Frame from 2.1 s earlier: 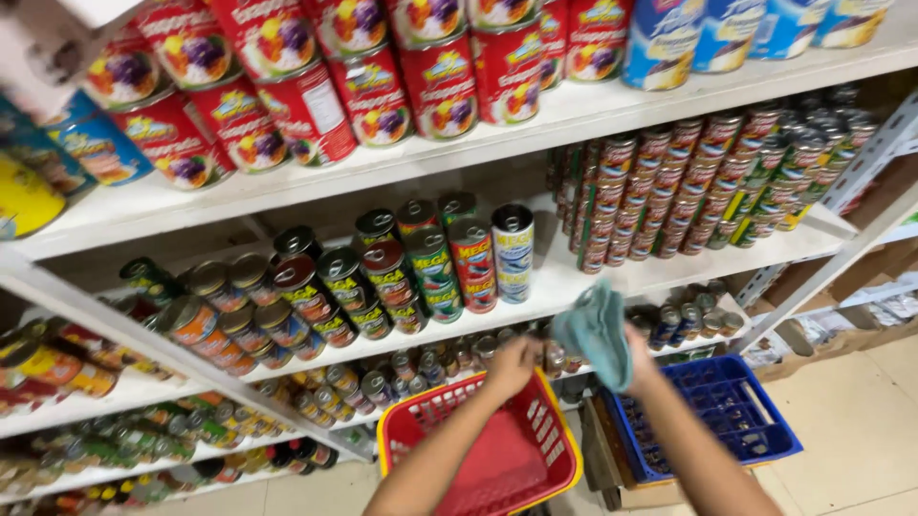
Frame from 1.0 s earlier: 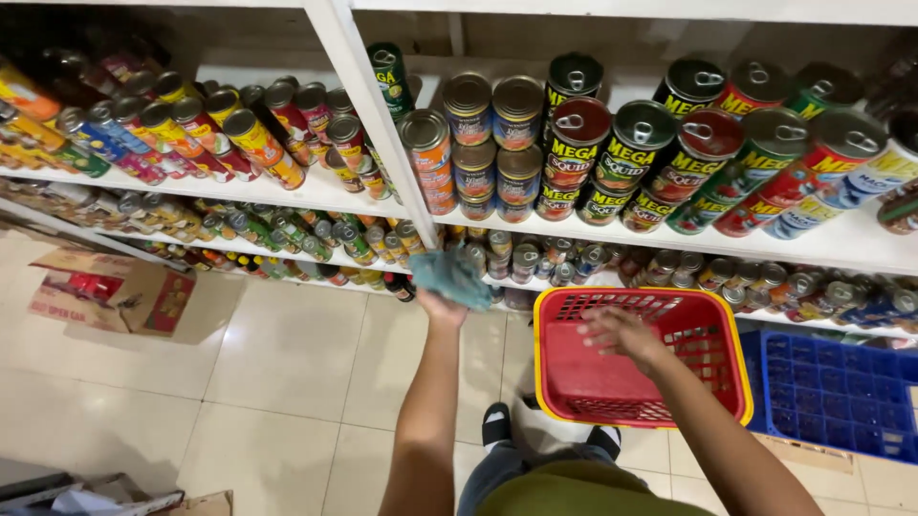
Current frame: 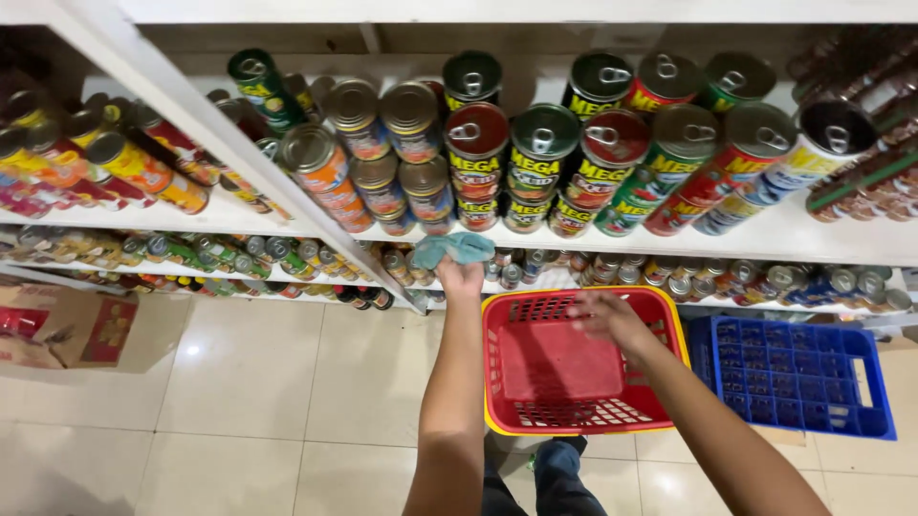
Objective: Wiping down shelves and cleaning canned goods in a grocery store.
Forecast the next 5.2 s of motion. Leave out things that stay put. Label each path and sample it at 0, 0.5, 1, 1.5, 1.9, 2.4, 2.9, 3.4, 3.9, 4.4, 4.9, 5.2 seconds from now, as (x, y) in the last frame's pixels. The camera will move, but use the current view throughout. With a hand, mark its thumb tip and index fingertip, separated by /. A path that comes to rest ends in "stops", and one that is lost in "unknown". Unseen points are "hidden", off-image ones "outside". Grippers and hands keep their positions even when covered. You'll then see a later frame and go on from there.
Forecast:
teal cleaning cloth: (450, 251) (503, 256) (566, 262) (634, 268) (677, 270) (703, 270) (757, 286) (822, 215) (739, 197) (700, 131) (671, 81) (678, 88)
left hand: (448, 242)/(456, 229) (503, 248)/(508, 239) (564, 252)/(567, 244) (631, 260)/(635, 257) (670, 264)/(679, 260) (693, 264)/(703, 259) (726, 291)/(731, 287) (705, 262)/(709, 261) (717, 272)/(715, 237) (680, 272)/(684, 215) (679, 272)/(689, 225) (679, 269)/(700, 224)
right hand: (586, 299)/(579, 294) (607, 276)/(595, 276) (651, 260)/(633, 262) (734, 266)/(698, 258) (767, 277)/(729, 263) (812, 277)/(753, 267) (854, 307)/(791, 306) (792, 261)/(835, 231) (702, 251)/(709, 223) (665, 198)/(671, 178) (654, 87)/(682, 69) (649, 121)/(661, 115)

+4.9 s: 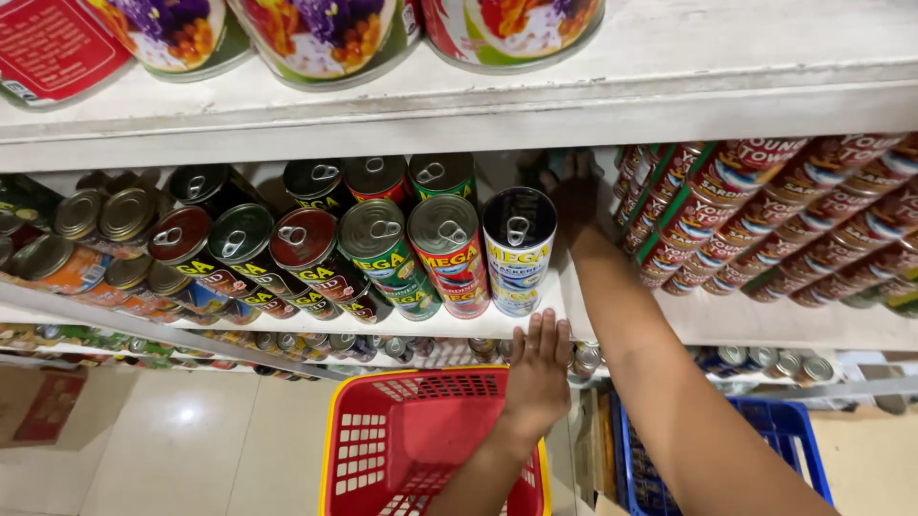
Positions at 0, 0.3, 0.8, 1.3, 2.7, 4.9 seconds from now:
teal cleaning cloth: (559, 166) (568, 173) (581, 259) (586, 297) (774, 294) hidden
left hand: (561, 374)/(563, 322) (560, 371)/(571, 322) (554, 364)/(557, 312) (548, 362)/(558, 315) (771, 381)/(804, 317) unknown
right hand: (542, 174)/(570, 154) (543, 206)/(559, 198) (567, 314)/(564, 279) (592, 357)/(576, 319) (766, 327)/(768, 305) unknown

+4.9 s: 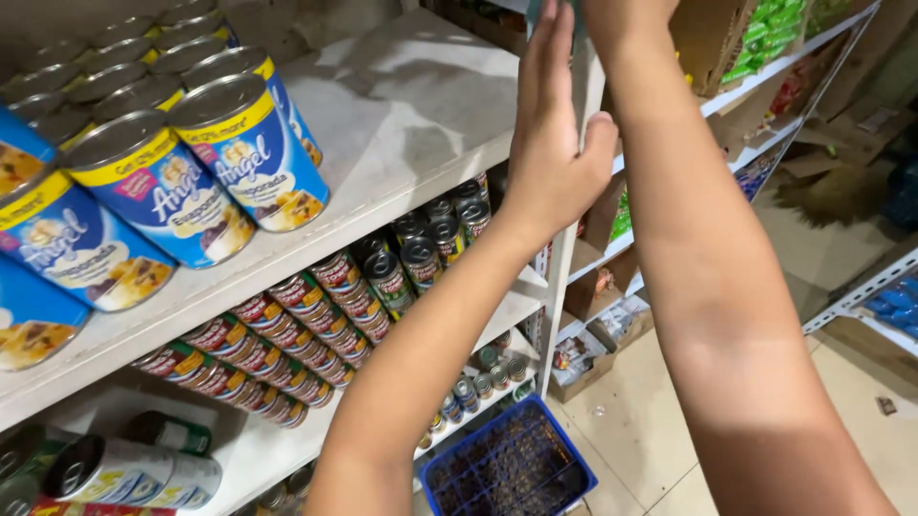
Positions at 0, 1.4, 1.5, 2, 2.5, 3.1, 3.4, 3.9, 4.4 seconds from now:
teal cleaning cloth: (552, 11) (582, 154) (578, 164) (566, 243) (567, 275) (524, 363) (504, 305) (392, 377) (282, 449)
left hand: (591, 120)/(564, 18) (612, 224)/(564, 171) (616, 235)/(564, 182) (603, 298)/(551, 249) (596, 318)/(552, 276) (480, 382)/(463, 352) (386, 423)/(367, 400) (306, 494)/(285, 456) (249, 513)/(228, 483)
right hand: outside (559, 155)/(616, 145) (558, 165)/(614, 154) (552, 251)/(592, 232) (564, 278)/(591, 261) (498, 361)/(530, 331) (492, 338)/(500, 303) (390, 395)/(382, 375) (283, 463)/(276, 444)

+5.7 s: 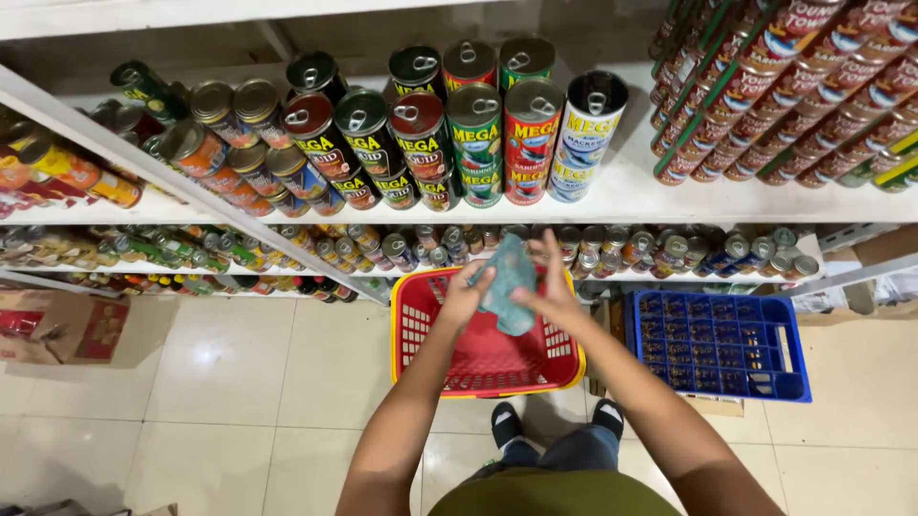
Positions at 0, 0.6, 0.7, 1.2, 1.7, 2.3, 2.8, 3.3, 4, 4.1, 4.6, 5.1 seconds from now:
teal cleaning cloth: (508, 284) (578, 239) (530, 278) (372, 251) (131, 102) (145, 33) (293, 32) (466, 17) (684, 21) (712, 21) (888, 44) outside
left hand: (501, 271)/(502, 263) (505, 265)/(526, 258) (505, 265)/(538, 254) (331, 240)/(360, 224) (81, 86)/(99, 80) (132, 24)/(133, 28) (291, 22)/(277, 22) (497, 14)/(463, 11) (703, 11)/outside (732, 33)/outside outside/(823, 22) (656, 83)/(669, 3)
right hand: (508, 299)/(538, 234) (547, 270)/(552, 247) (526, 299)/(519, 271) (494, 242)/(483, 211) (353, 98)/(311, 18) (339, 99)/(267, 23) (352, 77)/(290, 8) (529, 78)/(481, 7) (763, 115)/(770, 42) (771, 141)/(786, 82) (838, 163)/(878, 95) (675, 21)/outside

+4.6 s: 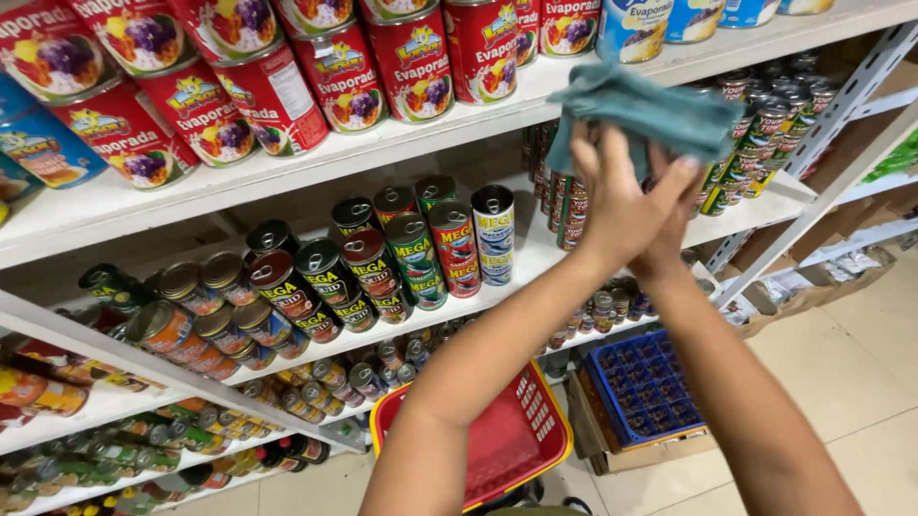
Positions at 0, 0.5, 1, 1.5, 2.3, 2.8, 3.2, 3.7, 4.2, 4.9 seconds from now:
teal cleaning cloth: (641, 115) (561, 81) (577, 81) (681, 85) (819, 20) outside outside (756, 18) outside outside
left hand: (690, 170)/(607, 112) (534, 162)/(523, 119) (538, 192)/(527, 138) (591, 171)/(582, 110) (617, 122)/(610, 73) (636, 115)/(617, 67) (629, 118)/(616, 69) (641, 117)/(620, 68) outside outside
right hand: (652, 178)/(654, 140) (534, 131)/(531, 65) (574, 107)/(555, 88) (648, 84)/(696, 41) (798, 61)/(780, 42) outside (725, 14)/outside (732, 53)/outside outside outside

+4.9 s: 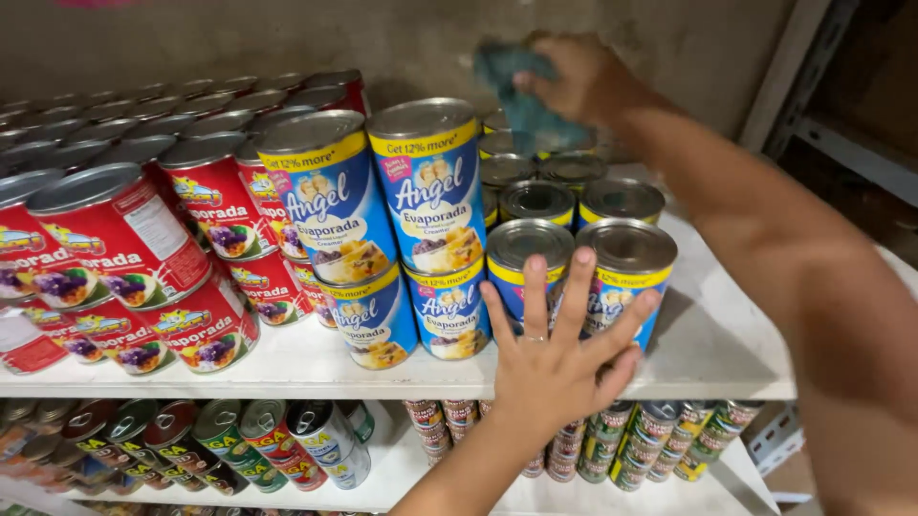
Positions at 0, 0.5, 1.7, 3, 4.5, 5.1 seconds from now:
teal cleaning cloth: (525, 93) (512, 165) (666, 209) (535, 228) (637, 21) (534, 151)
left hand: (642, 346)/(650, 294) (629, 337)/(654, 292) (639, 342)/(670, 300) (631, 349)/(655, 326) (646, 347)/(684, 299) (645, 347)/(687, 300)
right hand: (518, 91)/(519, 64) (516, 170)/(507, 162) (657, 221)/(652, 221) (537, 231)/(520, 231) (664, 3)/outside (543, 167)/(557, 152)

